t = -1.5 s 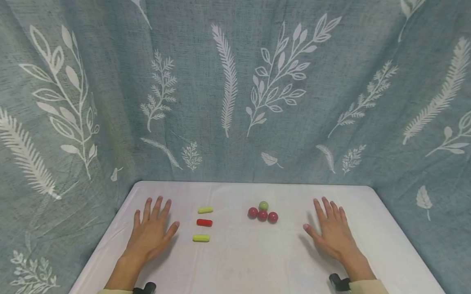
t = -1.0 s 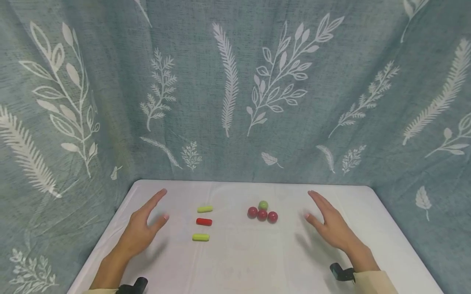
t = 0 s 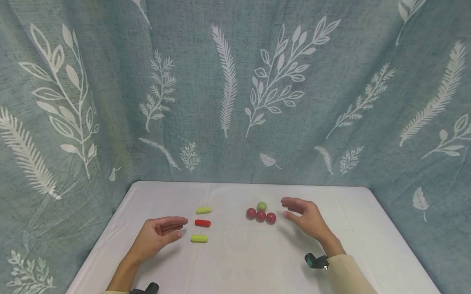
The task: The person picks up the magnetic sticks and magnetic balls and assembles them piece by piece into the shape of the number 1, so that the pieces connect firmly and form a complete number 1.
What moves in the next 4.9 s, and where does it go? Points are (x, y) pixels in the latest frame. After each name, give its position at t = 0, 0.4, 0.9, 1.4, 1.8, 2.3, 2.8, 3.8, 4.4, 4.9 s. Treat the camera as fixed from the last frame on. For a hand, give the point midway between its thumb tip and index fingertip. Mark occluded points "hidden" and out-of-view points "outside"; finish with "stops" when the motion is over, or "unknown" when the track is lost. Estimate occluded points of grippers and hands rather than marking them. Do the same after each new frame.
yellow magnetic stick: (199, 238) (199, 238) (200, 238) (202, 237) (203, 238) (220, 244) (235, 249) (246, 248) (247, 246) (252, 246)
red magnetic ball: (271, 218) (271, 218) (271, 218) (271, 217) (271, 220) (264, 226) (255, 232) stops
left hand: (177, 224) (185, 231) (190, 235) (193, 237) (194, 238) (209, 244) (224, 249) (236, 248) (237, 246) (244, 247)
right hand: (272, 205) (266, 209) (262, 212) (261, 213) (262, 215) (254, 222) (246, 227) stops

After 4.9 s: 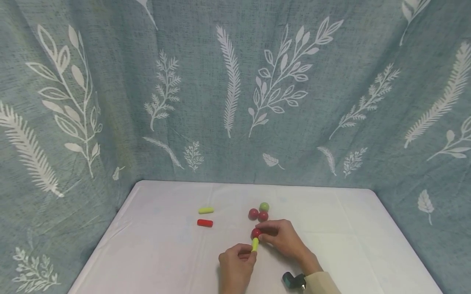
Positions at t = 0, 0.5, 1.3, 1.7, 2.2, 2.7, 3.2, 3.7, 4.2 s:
yellow magnetic stick: (255, 246) (268, 243) (271, 240) (272, 238) (272, 238) (272, 238) (272, 238) (272, 237) (273, 233)
red magnetic ball: (256, 234) (269, 230) (271, 227) (273, 225) (273, 225) (273, 225) (273, 225) (273, 224) (274, 221)
red magnetic ball: (253, 214) (253, 214) (253, 214) (253, 214) (253, 214) (253, 214) (254, 215) (249, 225) (262, 250)
left hand: (246, 247) (236, 240) (198, 220) (212, 211) (233, 205) (243, 209) (246, 212) (241, 222) (254, 246)
right hand: (247, 229) (259, 226) (262, 223) (263, 223) (263, 222) (263, 221) (264, 221) (264, 221) (265, 218)

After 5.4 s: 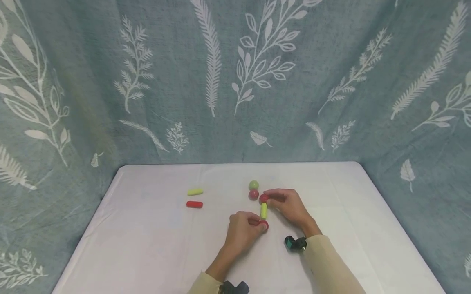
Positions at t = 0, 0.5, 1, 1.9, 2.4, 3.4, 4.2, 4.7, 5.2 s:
red magnetic stick: (194, 204) (194, 204) (194, 204) (194, 204) (194, 204) (196, 203) (225, 216) (253, 237) (261, 240)
left hand: (255, 222) (256, 219) (255, 221) (252, 218) (214, 203) (189, 203) (215, 217) (243, 235) (251, 238)

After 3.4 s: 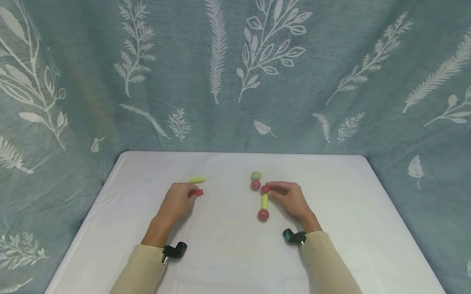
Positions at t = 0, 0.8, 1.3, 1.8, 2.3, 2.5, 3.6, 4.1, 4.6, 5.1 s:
red magnetic stick: (197, 193) (225, 207) (253, 229) (261, 232) (260, 231) stops
left hand: (190, 192) (216, 207) (243, 226) (252, 229) (250, 228) (249, 227) (249, 226) (236, 205) (238, 186) (243, 182)

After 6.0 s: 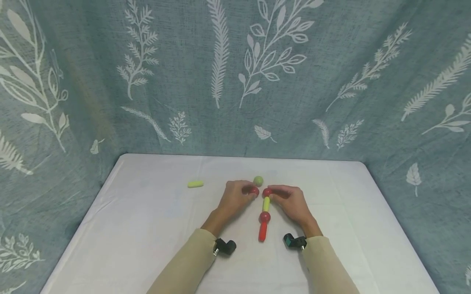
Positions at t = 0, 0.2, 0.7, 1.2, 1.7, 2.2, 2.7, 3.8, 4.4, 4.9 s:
red magnetic ball: (254, 192) (251, 195) (250, 217) (257, 248) (260, 251) (261, 248) (261, 246) (260, 243) (263, 236) (263, 236)
left hand: (246, 189) (243, 192) (241, 214) (250, 245) (253, 246) (254, 243) (253, 241) (252, 237) (205, 200) (184, 181)

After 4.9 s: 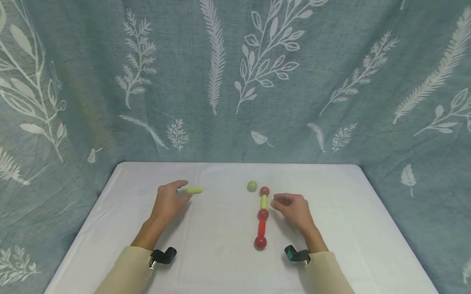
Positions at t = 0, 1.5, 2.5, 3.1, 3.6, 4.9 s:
yellow magnetic stick: (194, 190) (218, 218) (259, 255) (262, 253) stops
left hand: (182, 187) (209, 218) (248, 251) (252, 250) (252, 248) (243, 238)
right hand: (263, 198) (253, 212) stops

